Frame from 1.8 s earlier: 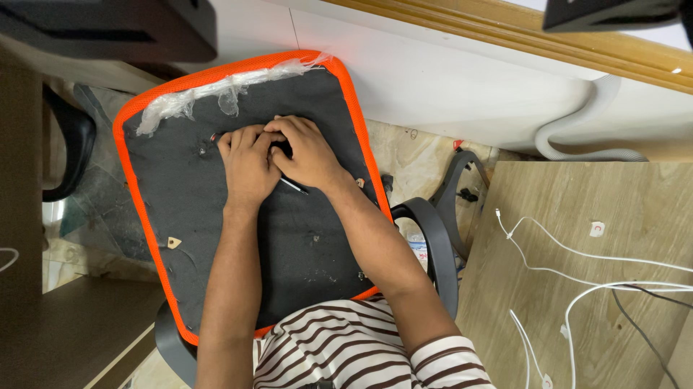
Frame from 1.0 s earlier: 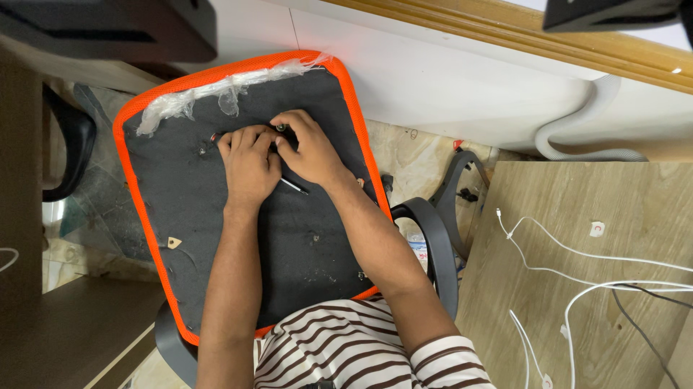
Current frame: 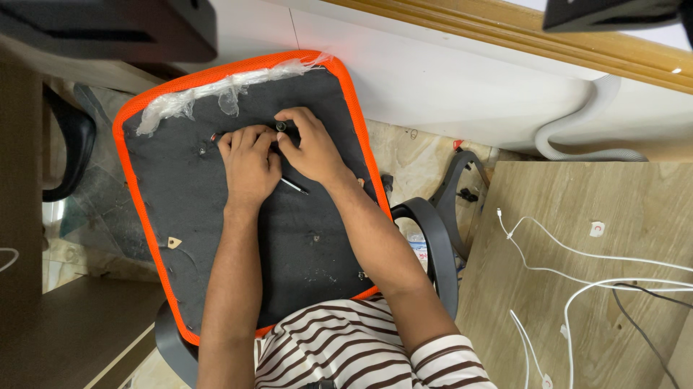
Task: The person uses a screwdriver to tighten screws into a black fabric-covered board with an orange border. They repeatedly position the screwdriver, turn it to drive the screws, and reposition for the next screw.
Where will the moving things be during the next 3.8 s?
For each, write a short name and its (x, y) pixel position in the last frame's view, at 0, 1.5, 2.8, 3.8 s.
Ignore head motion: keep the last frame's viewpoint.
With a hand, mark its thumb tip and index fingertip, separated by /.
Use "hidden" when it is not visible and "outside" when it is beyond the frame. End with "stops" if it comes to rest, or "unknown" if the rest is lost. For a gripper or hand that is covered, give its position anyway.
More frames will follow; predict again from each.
right hand: (280, 134)/(278, 115) (273, 155)/(266, 125) stops

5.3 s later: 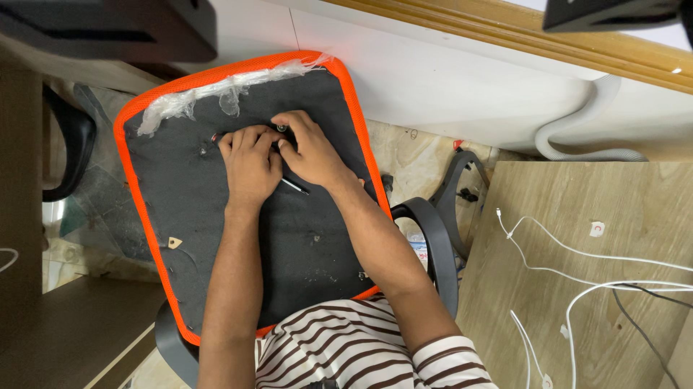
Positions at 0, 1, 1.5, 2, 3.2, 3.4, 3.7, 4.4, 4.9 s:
screwdriver with silver shaft: (287, 182) (281, 161) stops
right hand: (283, 143)/(275, 118) (277, 129)/(283, 122) stops

